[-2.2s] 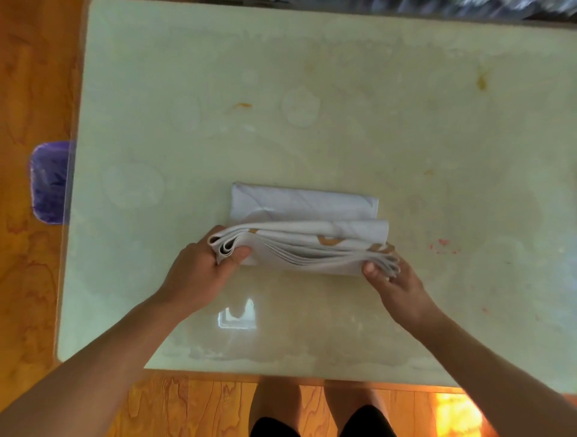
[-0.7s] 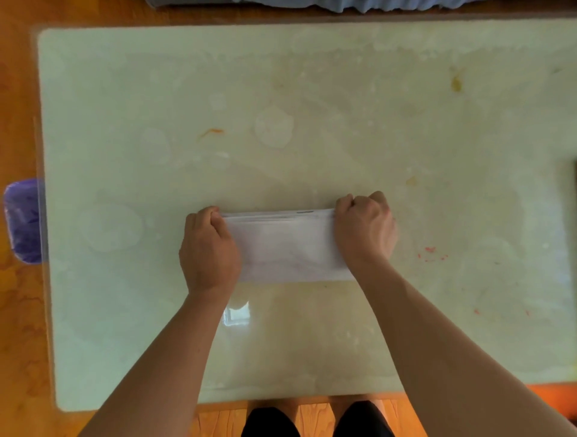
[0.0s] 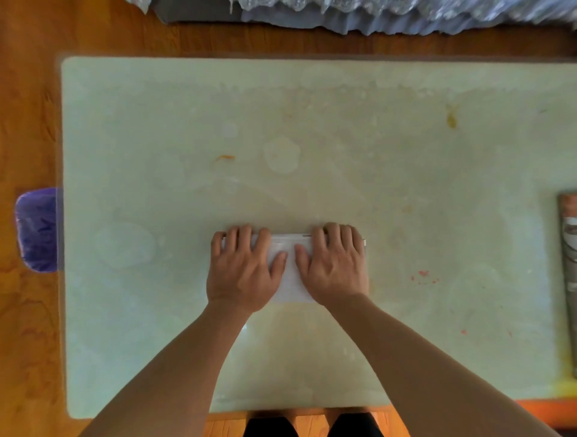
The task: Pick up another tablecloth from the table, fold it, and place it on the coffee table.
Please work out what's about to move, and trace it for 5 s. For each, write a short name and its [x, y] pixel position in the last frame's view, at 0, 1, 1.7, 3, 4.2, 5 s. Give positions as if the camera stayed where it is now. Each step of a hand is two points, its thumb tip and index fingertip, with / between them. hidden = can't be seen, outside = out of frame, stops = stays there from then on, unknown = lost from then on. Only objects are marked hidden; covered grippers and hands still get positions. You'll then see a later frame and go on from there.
white folded tablecloth: [290, 268] [292, 266] [281, 266] [288, 268] [312, 327] outside
left hand: [278, 250]/[257, 241] [265, 226]/[258, 238] [227, 223]/[219, 204] [222, 228]/[223, 232] [270, 341]/[285, 315] outside
right hand: [304, 244]/[322, 245] [291, 229]/[301, 237] [263, 231]/[265, 230] [318, 252]/[369, 226] [342, 337]/[354, 316] outside

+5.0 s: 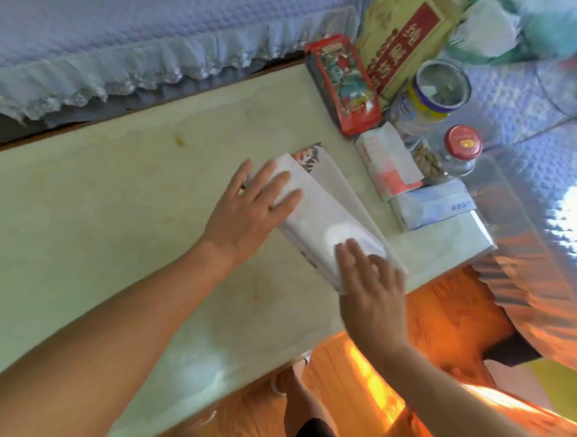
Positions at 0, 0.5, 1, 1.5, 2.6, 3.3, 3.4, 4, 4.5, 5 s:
white folded tablecloth: [320, 221] [316, 235] [310, 245] [308, 240] [292, 250] stops
left hand: [268, 200]/[292, 189] [296, 236]/[291, 240] [287, 227]/[286, 241] [292, 234]/[292, 235] [287, 278]/[303, 277] [281, 280]/[276, 281] [283, 279]/[272, 277] [297, 283]/[282, 250] [299, 285]/[287, 249] [274, 206]/[260, 197]
right hand: [357, 288]/[345, 248] [331, 244]/[346, 228] [315, 256]/[305, 249] [316, 247]/[296, 256] [303, 282]/[313, 282] [241, 206]/[254, 207] [254, 205]/[274, 207] [243, 218]/[239, 196] [253, 205]/[255, 187] [306, 277]/[323, 286]

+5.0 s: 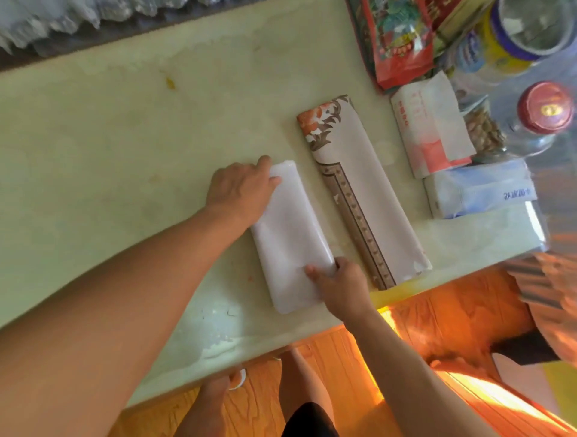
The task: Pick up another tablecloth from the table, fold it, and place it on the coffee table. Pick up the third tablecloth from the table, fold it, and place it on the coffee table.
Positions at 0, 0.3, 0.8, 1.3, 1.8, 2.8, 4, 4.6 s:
white folded tablecloth: [290, 237] [309, 229] [309, 217] [316, 227] [304, 231] [289, 228] hidden hidden
left hand: [275, 176]/[260, 164] [295, 220]/[287, 163] [298, 228]/[291, 166] [268, 234]/[294, 171] [272, 241]/[315, 215] [291, 200]/[291, 160] unknown
right hand: [306, 264]/[324, 276] [328, 252]/[345, 248] [314, 252]/[343, 229] [327, 261]/[334, 259] [335, 260]/[334, 293] [288, 256]/[317, 226] unknown

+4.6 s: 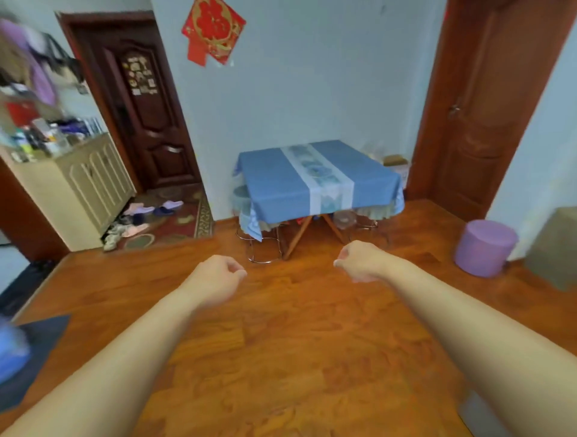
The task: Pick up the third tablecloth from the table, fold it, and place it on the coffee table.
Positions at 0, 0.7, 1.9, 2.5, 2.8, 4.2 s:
blue tablecloth with patterned stripe: [317, 176] [317, 176] [307, 159] [309, 165] [308, 164] [315, 174]
left hand: [244, 270]/[247, 275] [230, 167]/[234, 171] [281, 192]/[278, 197] [281, 200]/[278, 207] [282, 200]/[280, 206] [304, 231]/[306, 236]
right hand: [334, 260]/[340, 265] [280, 168]/[281, 172] [337, 179]/[337, 181] [342, 187]/[342, 189] [343, 187]/[343, 188] [350, 207]/[346, 212]

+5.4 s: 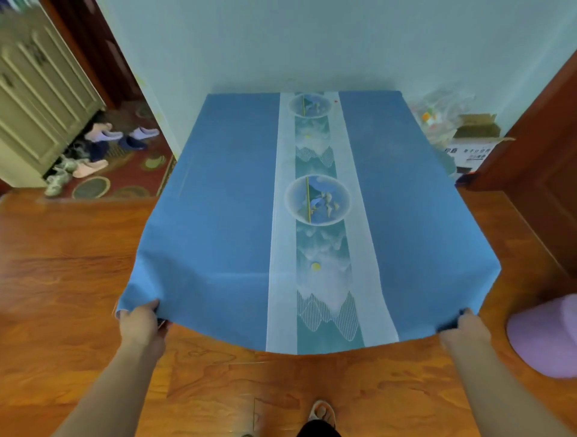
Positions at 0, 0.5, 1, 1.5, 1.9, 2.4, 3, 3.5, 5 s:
blue tablecloth with patterned stripe: [311, 198] [313, 189] [296, 222] [295, 288] [267, 380] outside hidden hidden hidden
left hand: [159, 303]/[143, 298] [117, 259]/[107, 262] [55, 354]/[63, 337] outside outside unknown

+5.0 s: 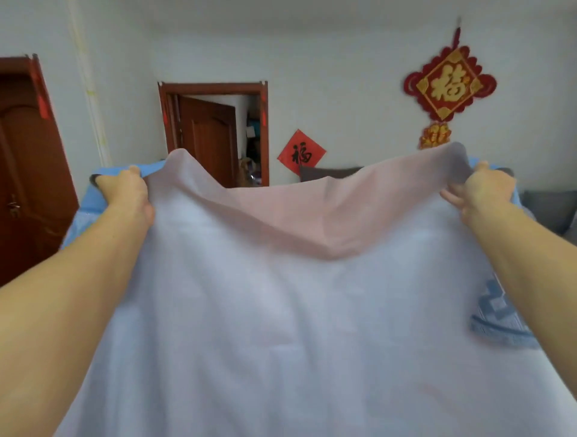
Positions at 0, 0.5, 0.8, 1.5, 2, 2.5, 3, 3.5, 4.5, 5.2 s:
blue tablecloth with patterned stripe: [302, 315] outside [314, 429] outside outside outside outside outside outside outside
left hand: [134, 172]/[107, 173] [215, 299]/[210, 299] [232, 290]/[228, 289] outside outside outside outside outside outside outside
right hand: [482, 170]/[479, 173] [387, 301]/[388, 305] [386, 290]/[389, 291] [366, 421]/[368, 405] outside outside [444, 408]/[448, 409] outside/[410, 430] outside outside

